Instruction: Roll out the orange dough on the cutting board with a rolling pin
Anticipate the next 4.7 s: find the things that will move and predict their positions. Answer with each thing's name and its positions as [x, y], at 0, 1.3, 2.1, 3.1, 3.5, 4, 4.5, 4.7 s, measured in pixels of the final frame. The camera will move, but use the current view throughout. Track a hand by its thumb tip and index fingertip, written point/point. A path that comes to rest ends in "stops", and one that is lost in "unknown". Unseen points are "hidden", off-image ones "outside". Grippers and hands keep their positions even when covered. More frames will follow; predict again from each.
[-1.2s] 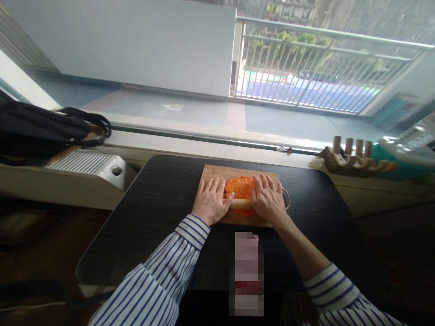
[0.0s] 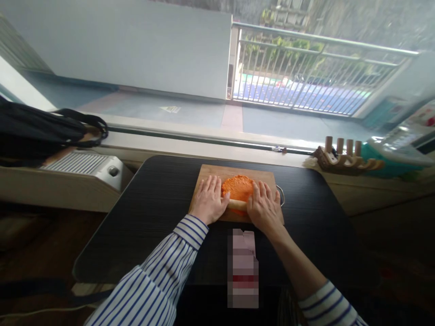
wooden rolling pin: [237, 204] [236, 206] [238, 200] [238, 198] [239, 205] [243, 206] [244, 198] [243, 199]
left hand: [228, 193]/[220, 179] [226, 196]/[219, 182] [227, 188]/[223, 176] [229, 182]/[225, 171] [227, 192]/[222, 179] [227, 205]/[227, 199] [235, 193]/[231, 184] [239, 192]/[233, 178]
right hand: [252, 196]/[254, 183] [251, 198]/[253, 185] [252, 190]/[254, 179] [253, 186]/[255, 176] [254, 204]/[255, 191] [261, 217]/[258, 208] [263, 199]/[262, 195] [260, 193]/[262, 183]

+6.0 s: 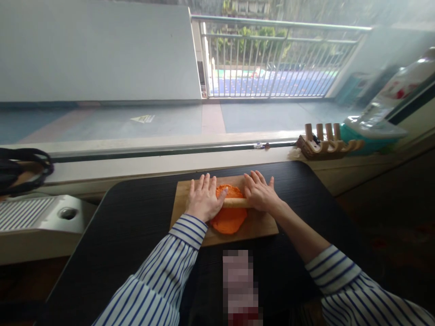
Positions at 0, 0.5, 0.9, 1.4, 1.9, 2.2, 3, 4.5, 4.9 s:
left hand: [226, 190]/[215, 177] [226, 198]/[214, 184] [225, 195]/[214, 182] [226, 181]/[215, 171] [225, 198]/[215, 185] [225, 190]/[215, 178] [225, 181]/[215, 173] [224, 185]/[213, 175] [225, 184]/[214, 175]
right hand: [247, 187]/[245, 175] [247, 195]/[246, 182] [247, 192]/[247, 180] [249, 179]/[247, 169] [245, 196]/[247, 183] [245, 190]/[242, 177] [242, 177]/[239, 171] stops

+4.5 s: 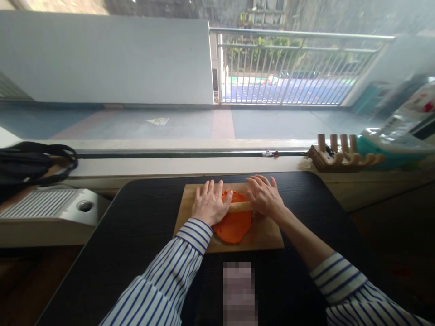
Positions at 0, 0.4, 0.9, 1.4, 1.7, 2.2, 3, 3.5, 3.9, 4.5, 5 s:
wooden rolling pin: [238, 207] [237, 206] [235, 200] [238, 212] [239, 214] [235, 202] [239, 217] [236, 206] [233, 198] [232, 196] [237, 208]
left hand: [230, 192]/[220, 181] [230, 192]/[220, 181] [227, 179]/[219, 172] [232, 201]/[221, 188] [232, 204]/[222, 190] unknown
right hand: [247, 187]/[245, 181] [247, 186]/[245, 179] [244, 175]/[243, 173] [248, 198]/[247, 189] [249, 202]/[248, 191] [244, 180]/[244, 175] [249, 209]/[248, 197] [245, 187]/[245, 177] [242, 174]/[241, 168] [239, 169]/[240, 167] [245, 190]/[246, 182]

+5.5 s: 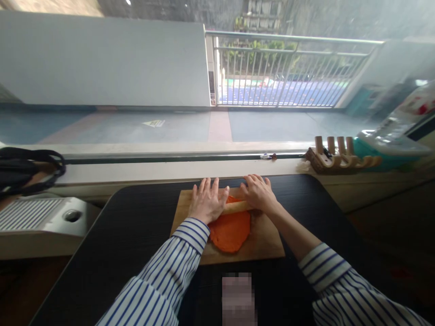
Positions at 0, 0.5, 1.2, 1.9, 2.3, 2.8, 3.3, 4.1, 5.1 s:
wooden rolling pin: [234, 207] [231, 202] [237, 217] [236, 210] [237, 219] [230, 233] [209, 232] [216, 236] [213, 218]
left hand: [227, 189]/[217, 179] [224, 180]/[215, 172] [231, 207]/[220, 193] [229, 196]/[219, 183] [230, 210]/[221, 194] [219, 241]/[212, 220] [189, 241]/[190, 226] [204, 230]/[195, 213] [203, 198]/[195, 187]
right hand: [243, 184]/[242, 180] [239, 175]/[239, 172] [249, 203]/[248, 191] [247, 193]/[245, 183] [250, 205]/[247, 195] [250, 235]/[249, 221] [229, 236]/[231, 227] [228, 217]/[226, 208] [222, 197]/[219, 191]

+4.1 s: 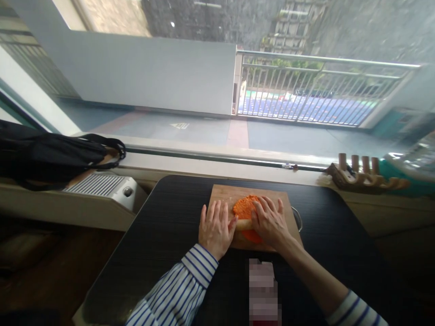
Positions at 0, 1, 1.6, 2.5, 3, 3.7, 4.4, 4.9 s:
wooden rolling pin: [243, 224] [240, 210] [242, 218] [241, 210] [242, 209] [245, 201] [242, 209] [244, 203]
left hand: [235, 216]/[227, 202] [234, 191]/[225, 182] [235, 206]/[226, 191] [234, 189]/[225, 180] [236, 196]/[227, 185] [240, 179]/[233, 171] [236, 193]/[229, 183] [239, 183]/[232, 174]
right hand: [255, 210]/[252, 203] [250, 193]/[247, 188] [251, 207]/[249, 198] [250, 197]/[248, 189] [249, 201]/[248, 191] [253, 186]/[251, 180] [247, 201]/[247, 192] [250, 191]/[249, 184]

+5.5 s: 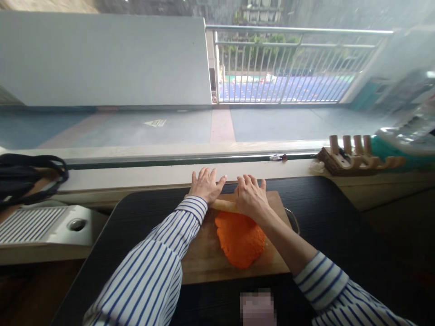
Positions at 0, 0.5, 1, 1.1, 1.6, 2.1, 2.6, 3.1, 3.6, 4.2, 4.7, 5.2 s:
wooden rolling pin: [232, 206] [228, 219] [227, 236] [227, 238] [228, 253] [230, 263] [252, 202] [235, 196] [244, 197] [256, 198] [245, 193] [251, 201]
left hand: [225, 177]/[216, 170] [221, 199]/[213, 187] [215, 224]/[205, 205] [215, 229]/[205, 210] [213, 260]/[203, 234] [217, 274]/[215, 257] [214, 230]/[205, 225] [223, 231]/[219, 229] [225, 216]/[226, 210] [231, 209]/[234, 205] [221, 224]/[217, 224] [229, 211]/[228, 211]
right hand: [239, 188]/[237, 180] [232, 210]/[232, 196] [227, 239]/[226, 216] [226, 245]/[226, 220] [231, 280]/[224, 249] [255, 266]/[245, 253] [271, 222]/[269, 210] [255, 213]/[249, 207] [262, 216]/[260, 216] [271, 217]/[276, 220] [257, 214]/[258, 212] [263, 224]/[265, 222]

